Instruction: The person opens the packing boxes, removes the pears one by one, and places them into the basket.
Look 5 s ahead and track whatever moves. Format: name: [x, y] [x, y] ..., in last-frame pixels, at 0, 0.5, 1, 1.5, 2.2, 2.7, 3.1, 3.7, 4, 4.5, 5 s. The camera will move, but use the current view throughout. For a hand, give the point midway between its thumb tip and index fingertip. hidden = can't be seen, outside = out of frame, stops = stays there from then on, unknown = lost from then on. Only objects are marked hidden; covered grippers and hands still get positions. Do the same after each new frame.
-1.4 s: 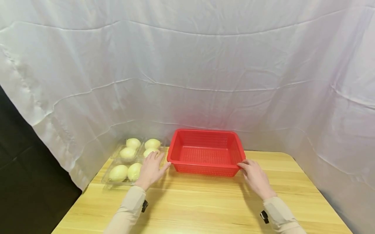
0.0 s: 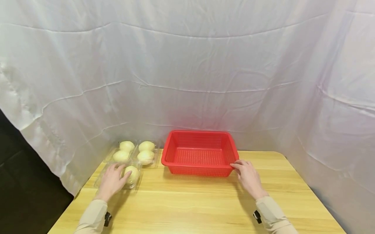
clear plastic clamshell box: [119, 178] [120, 178] [125, 179] [137, 180] [151, 187] [164, 193] [173, 192] [182, 192] [187, 192] [194, 192] [195, 193]
pale yellow pear: [113, 176] [115, 176] [118, 178] [129, 180] [142, 190] [162, 200] [173, 199] [184, 198] [188, 199] [194, 199] [195, 200]
pale yellow pear: [131, 174] [131, 175] [134, 176] [144, 178] [159, 181] [167, 182] [174, 181] [182, 182] [186, 181] [192, 182] [193, 182]
left hand: [129, 167] [123, 167] [125, 167] [134, 169] [146, 172] [162, 179] [168, 180] [176, 181] [180, 181] [187, 182] [186, 180]
right hand: [234, 167] [234, 167] [234, 166] [234, 166] [220, 174] [204, 190] [196, 196] [193, 197] [194, 198] [198, 200] [197, 201]

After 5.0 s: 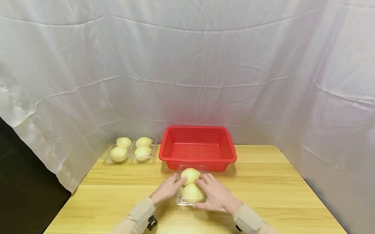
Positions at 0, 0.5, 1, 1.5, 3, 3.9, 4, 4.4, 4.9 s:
left hand: [183, 175] [182, 178] [179, 188] [178, 196] [179, 199] [179, 197] [179, 195] [178, 180] [181, 171]
right hand: [195, 194] [192, 193] [181, 195] stops

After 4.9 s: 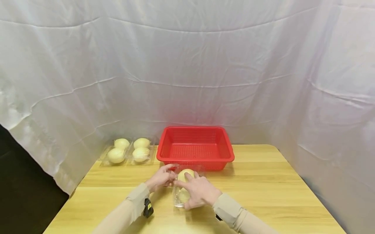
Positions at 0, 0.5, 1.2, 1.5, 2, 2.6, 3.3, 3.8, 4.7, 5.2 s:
clear plastic clamshell box: [189, 187] [189, 187] [190, 186] [189, 187] [189, 187] [189, 187] [190, 190] [192, 190] [197, 190] [203, 189]
right hand: [180, 194] [180, 194] [180, 193] [180, 193] [181, 193] [180, 194] [194, 187] [203, 178] [232, 178] [241, 190]

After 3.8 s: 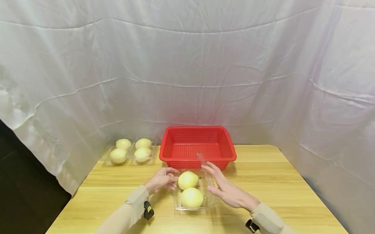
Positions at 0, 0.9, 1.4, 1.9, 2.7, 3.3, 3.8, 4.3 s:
clear plastic clamshell box: [194, 190] [199, 190] [205, 189] [206, 187] stops
pale yellow pear: [192, 198] [192, 197] [193, 196] [194, 193] [195, 192] [196, 191] [196, 192] [196, 188]
left hand: [180, 176] [181, 176] [182, 175] [181, 174] [200, 188] stops
right hand: [206, 178] [234, 178] [243, 190] [241, 189] [226, 162] [219, 159] stops

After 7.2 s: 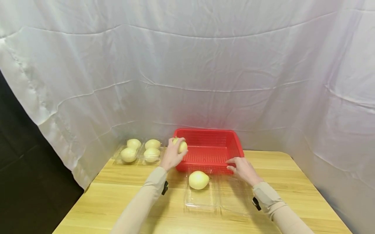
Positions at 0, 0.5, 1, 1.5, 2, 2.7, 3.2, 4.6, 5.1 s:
pale yellow pear: [180, 146] [187, 153] [186, 151] [188, 157] [187, 158] stops
left hand: [188, 145] [194, 154] [193, 152] [192, 155] [192, 156] [189, 155] [183, 153] [174, 153] [173, 157]
right hand: [228, 164] [228, 165] [227, 164] [227, 164] [227, 164] [228, 163] [228, 163] [216, 178] [202, 179]

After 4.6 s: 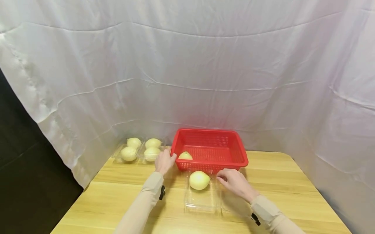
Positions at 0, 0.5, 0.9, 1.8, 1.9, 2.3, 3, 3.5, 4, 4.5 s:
pale yellow pear: [199, 180] [199, 180] [198, 181] [197, 185] [197, 186] [198, 185] [201, 179] [201, 166] [203, 157] [203, 152]
right hand: [217, 179] [204, 180] [200, 178] [196, 186] [196, 186] [196, 186] [200, 179] [199, 167] [201, 156] [201, 150]

